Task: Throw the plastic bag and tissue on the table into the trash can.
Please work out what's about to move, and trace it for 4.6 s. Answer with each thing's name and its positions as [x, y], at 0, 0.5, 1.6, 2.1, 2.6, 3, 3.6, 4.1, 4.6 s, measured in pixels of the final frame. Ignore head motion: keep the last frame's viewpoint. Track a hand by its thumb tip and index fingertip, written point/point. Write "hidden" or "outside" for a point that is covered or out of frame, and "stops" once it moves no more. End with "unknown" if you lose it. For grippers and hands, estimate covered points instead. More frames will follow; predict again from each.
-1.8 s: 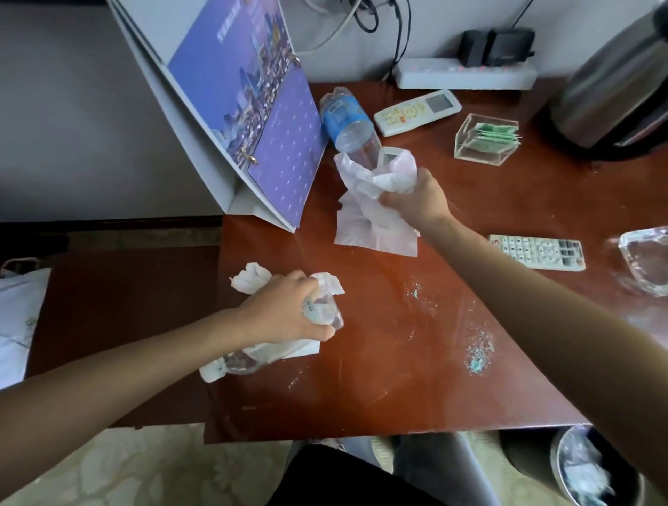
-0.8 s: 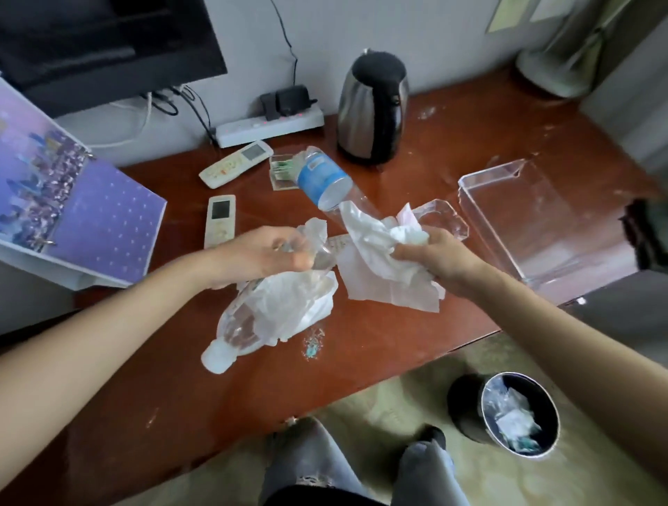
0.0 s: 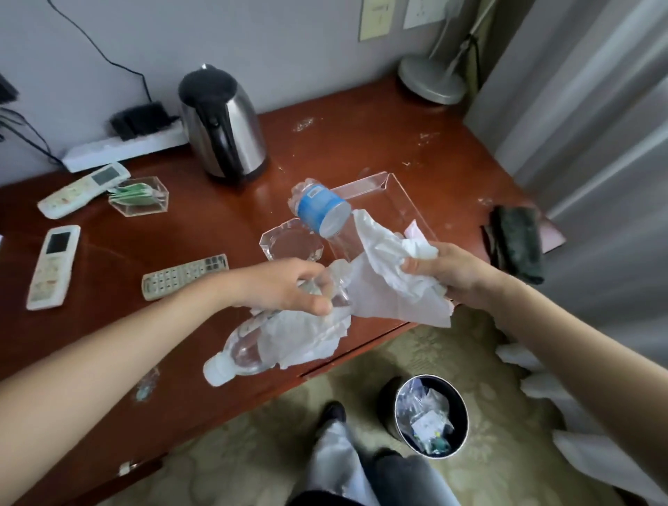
clear white-capped bottle with tissue: [284, 332] [439, 361] [447, 434] [435, 412] [447, 417] [440, 424] [442, 433] [437, 435] [437, 435]
blue-label bottle with tissue: [378, 252] [503, 282] [490, 416] [462, 379] [477, 384] [465, 391] [437, 409] [432, 413] [432, 413]
left hand: [335, 311]/[332, 301] [494, 334]/[465, 315] [454, 420]/[440, 399] [433, 401]/[418, 385] [449, 411]/[429, 400] [432, 422]/[417, 417] [434, 438]/[421, 415] [422, 434]/[413, 408] [430, 428]/[427, 404]
right hand: [395, 268]/[392, 265] [514, 294]/[497, 288] [486, 406]/[480, 403] [465, 366]/[461, 358] [476, 372]/[477, 370] [458, 377]/[461, 373] [438, 404]/[424, 396] [444, 421]/[428, 407] [453, 418]/[437, 406]

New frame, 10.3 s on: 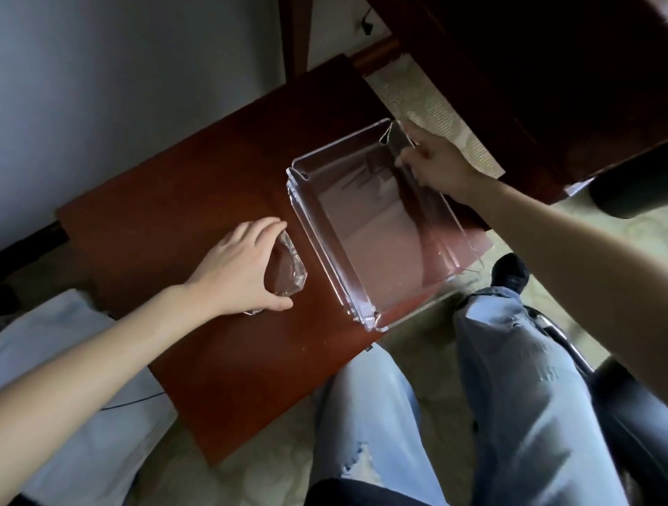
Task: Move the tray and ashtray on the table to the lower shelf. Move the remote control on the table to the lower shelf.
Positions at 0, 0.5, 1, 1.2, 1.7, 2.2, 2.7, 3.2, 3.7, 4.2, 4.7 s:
glass ashtray: [276, 269] [275, 269] [265, 269] stops
clear plastic tray: [381, 224] [372, 223] [395, 224] stops
white air-conditioner remote: outside outside outside outside outside outside outside outside outside outside [235, 151]
grey TV remote: outside outside outside outside outside outside outside outside outside outside [389, 85]
left hand: [296, 304]/[287, 213] [285, 312]/[283, 220] [379, 257]/[390, 190] [529, 82]/outside outside outside outside outside outside outside [261, 195]/[245, 116]
right hand: [403, 152]/[398, 116] [430, 200]/[412, 160] [479, 201]/[440, 171] outside/[604, 12] outside outside outside outside outside outside [382, 129]/[371, 46]

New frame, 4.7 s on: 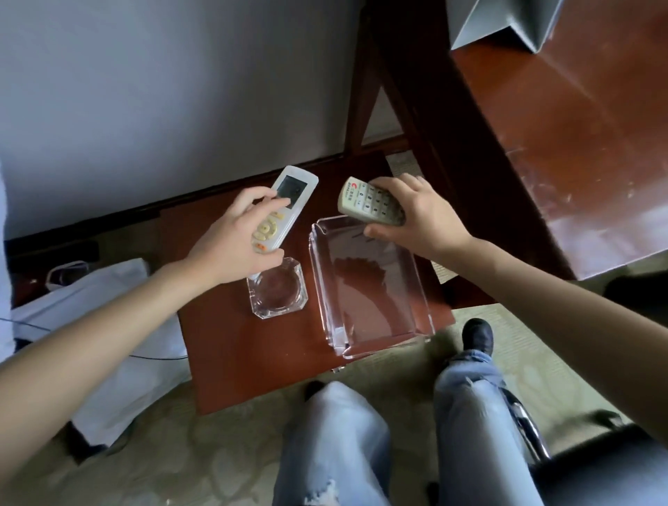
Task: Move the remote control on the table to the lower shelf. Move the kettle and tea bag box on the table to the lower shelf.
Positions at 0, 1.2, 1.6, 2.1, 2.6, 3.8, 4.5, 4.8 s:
white air-conditioner remote: [279, 214] [277, 226] [268, 228] stops
grey TV remote: [378, 203] [341, 204] stops
left hand: [281, 251]/[288, 202] [269, 233]/[282, 210] [320, 235]/[339, 203] [560, 178]/[595, 101] outside outside outside outside
right hand: [363, 230]/[372, 179] [339, 203]/[330, 189] [378, 218]/[367, 208] [635, 208]/[600, 181] outside outside outside outside

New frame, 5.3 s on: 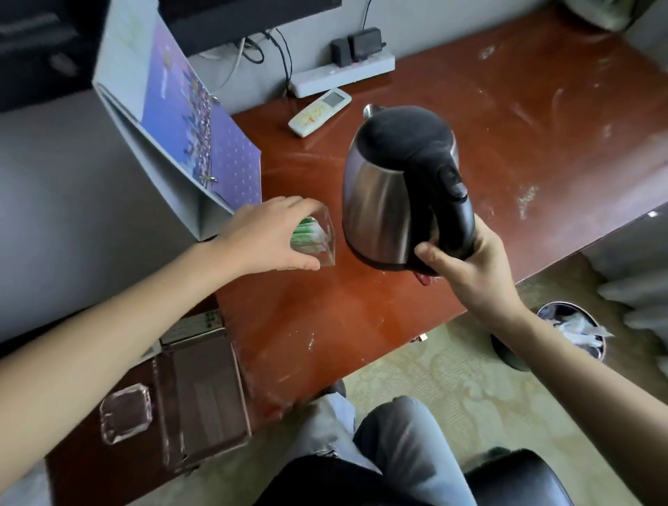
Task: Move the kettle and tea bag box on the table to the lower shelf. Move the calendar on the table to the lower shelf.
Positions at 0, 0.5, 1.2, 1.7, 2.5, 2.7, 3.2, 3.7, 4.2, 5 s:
clear box of green tea bags: [311, 235] [246, 317] [40, 495] [61, 437] [120, 417] hidden hidden hidden hidden [113, 414]
steel electric kettle: [403, 190] [337, 290] [130, 483] [115, 430] [172, 391] [179, 404] stops
left hand: [324, 263]/[324, 204] [255, 352]/[262, 282] outside/[50, 462] [53, 467]/[69, 411] [118, 427]/[122, 391] [92, 467]/[117, 431] outside [223, 417]/[240, 365] [254, 243]/[249, 222] [247, 204]/[222, 196]
right hand: [418, 237]/[442, 227] [347, 366]/[368, 355] outside [106, 484]/[104, 481] [168, 447]/[176, 427] [174, 475]/[182, 446] outside [285, 439]/[282, 390] [336, 252]/[334, 224] [313, 142]/[296, 109]

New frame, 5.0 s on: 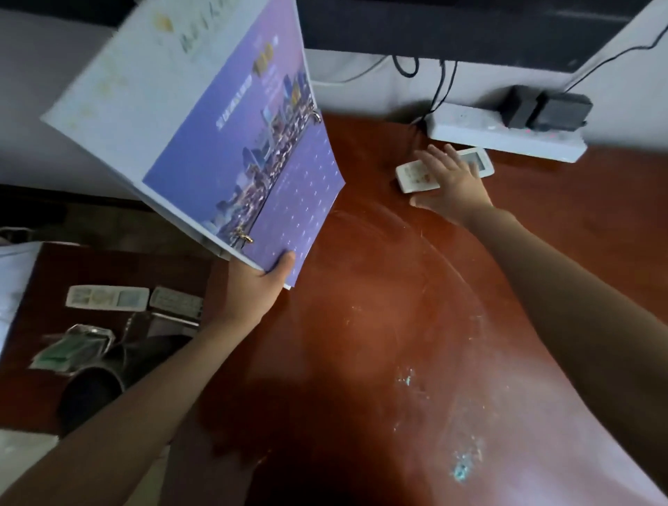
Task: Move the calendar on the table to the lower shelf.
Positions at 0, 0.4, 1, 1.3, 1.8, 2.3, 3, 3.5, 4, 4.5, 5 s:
purple desk calendar: [235, 141] [247, 147] [217, 191] [191, 232] outside outside outside outside outside stops
white air-conditioner remote: [444, 170] [424, 231] [346, 340] [276, 409] outside outside [42, 410] [76, 404] stops
left hand: [286, 254]/[265, 226] [285, 259]/[273, 238] [211, 325]/[210, 293] [159, 375]/[170, 344] outside outside outside [4, 392]/outside outside outside outside
right hand: [412, 201]/[417, 151] [391, 245]/[404, 203] [294, 356]/[330, 310] [214, 427]/[257, 374] outside outside outside/[32, 386] [56, 425]/[62, 391] [12, 455]/[14, 437] outside outside

